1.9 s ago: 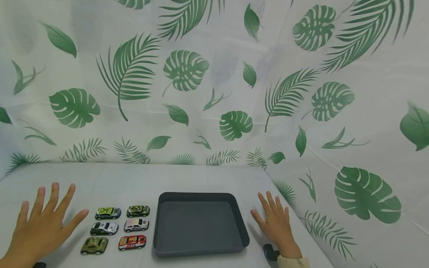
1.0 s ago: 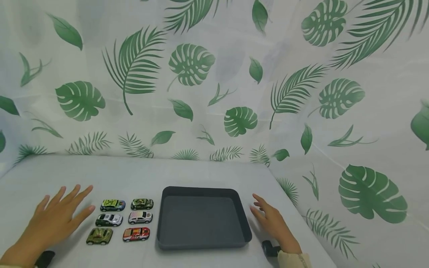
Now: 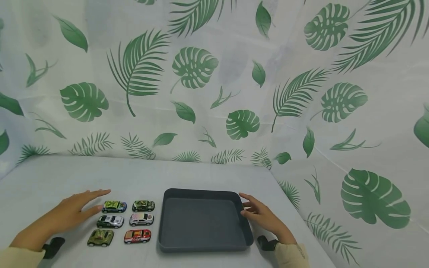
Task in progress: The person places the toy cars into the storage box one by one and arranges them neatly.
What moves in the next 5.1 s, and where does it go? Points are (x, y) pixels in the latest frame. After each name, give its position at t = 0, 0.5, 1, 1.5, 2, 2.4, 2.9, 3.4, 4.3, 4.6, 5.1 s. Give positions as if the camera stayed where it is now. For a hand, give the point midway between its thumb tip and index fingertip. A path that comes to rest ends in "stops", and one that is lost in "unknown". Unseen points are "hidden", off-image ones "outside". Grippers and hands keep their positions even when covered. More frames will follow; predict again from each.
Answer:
lime green and blue toy car: (114, 206) (114, 206) (114, 206) (117, 205) (116, 206) (116, 204) (119, 199) (126, 194) (148, 189) (158, 188) (173, 187)
left hand: (115, 198) (119, 200) (123, 204) (126, 203) (125, 206) (124, 203) (127, 200) (134, 196) (158, 188) (167, 188) (181, 186)

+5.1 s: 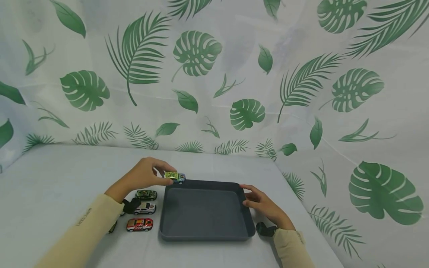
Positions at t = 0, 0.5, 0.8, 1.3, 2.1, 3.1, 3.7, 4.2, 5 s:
lime green and blue toy car: (174, 177) (189, 177) (196, 178) (206, 181) (220, 185) (228, 191) (229, 196) stops
left hand: (183, 177) (196, 177) (204, 178) (214, 181) (228, 184) (234, 192) (236, 196) (235, 197) (234, 191)

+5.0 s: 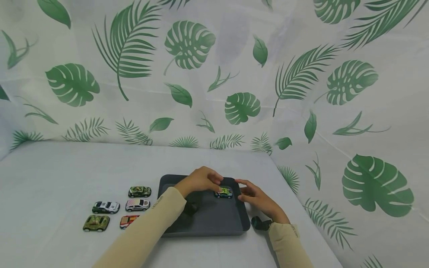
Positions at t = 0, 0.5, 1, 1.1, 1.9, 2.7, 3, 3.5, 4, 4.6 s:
left hand: (229, 185) (230, 187) (226, 188) (225, 188) (205, 183) (175, 176) (160, 176) (140, 178) (126, 183) (117, 189)

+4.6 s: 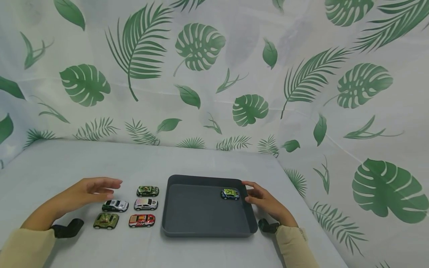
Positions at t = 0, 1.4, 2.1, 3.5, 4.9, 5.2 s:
white and black toy police car: (115, 205) (117, 205) (116, 196) (140, 186) (179, 179) (186, 179)
left hand: (126, 188) (124, 203) (123, 193) (146, 185) (185, 178) (192, 178)

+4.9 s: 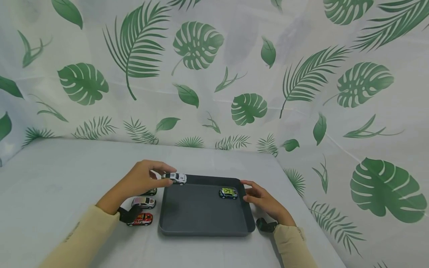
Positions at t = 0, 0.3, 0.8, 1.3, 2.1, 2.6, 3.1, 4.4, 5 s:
white and black toy police car: (174, 178) (182, 178) (195, 177) (205, 179) (221, 187) (227, 193) (231, 198) (230, 204) (230, 204)
left hand: (182, 177) (190, 177) (202, 176) (211, 178) (227, 186) (234, 192) (237, 197) (236, 205) (238, 199)

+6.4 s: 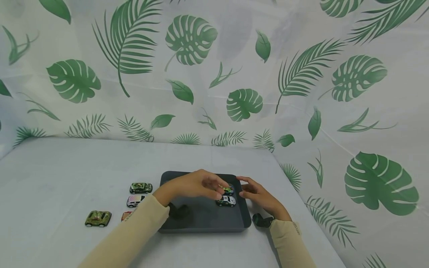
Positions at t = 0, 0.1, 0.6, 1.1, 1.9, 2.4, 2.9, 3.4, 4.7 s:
left hand: (231, 193) (229, 193) (218, 193) (201, 192) (175, 195) (160, 197) (141, 200) (126, 200) (113, 214)

